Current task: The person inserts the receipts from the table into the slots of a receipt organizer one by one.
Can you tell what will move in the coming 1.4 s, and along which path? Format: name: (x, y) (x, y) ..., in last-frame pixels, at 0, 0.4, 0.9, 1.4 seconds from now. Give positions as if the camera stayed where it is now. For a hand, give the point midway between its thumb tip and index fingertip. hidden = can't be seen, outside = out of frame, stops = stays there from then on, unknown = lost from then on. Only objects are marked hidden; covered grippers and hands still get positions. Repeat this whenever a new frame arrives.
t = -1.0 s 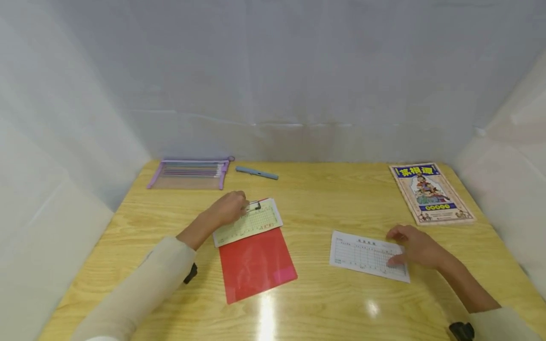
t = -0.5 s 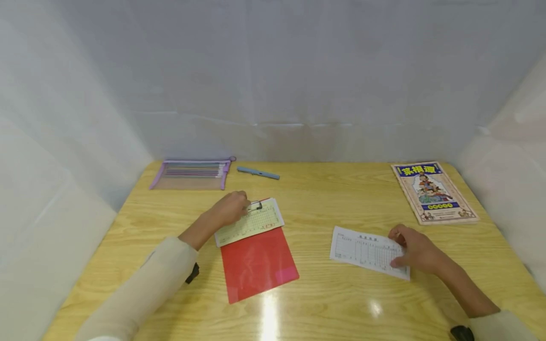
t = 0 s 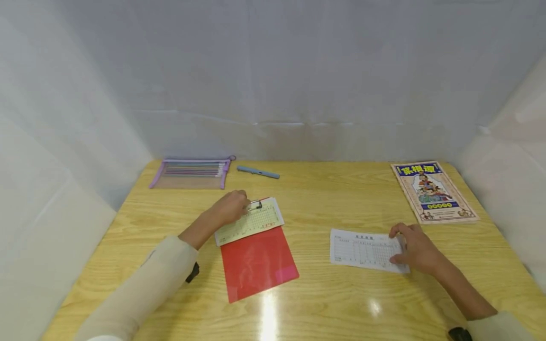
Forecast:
white paper receipt: (369, 251) (369, 242) (355, 229) (325, 213)
right hand: (379, 247) (379, 242) (366, 226) (336, 210)

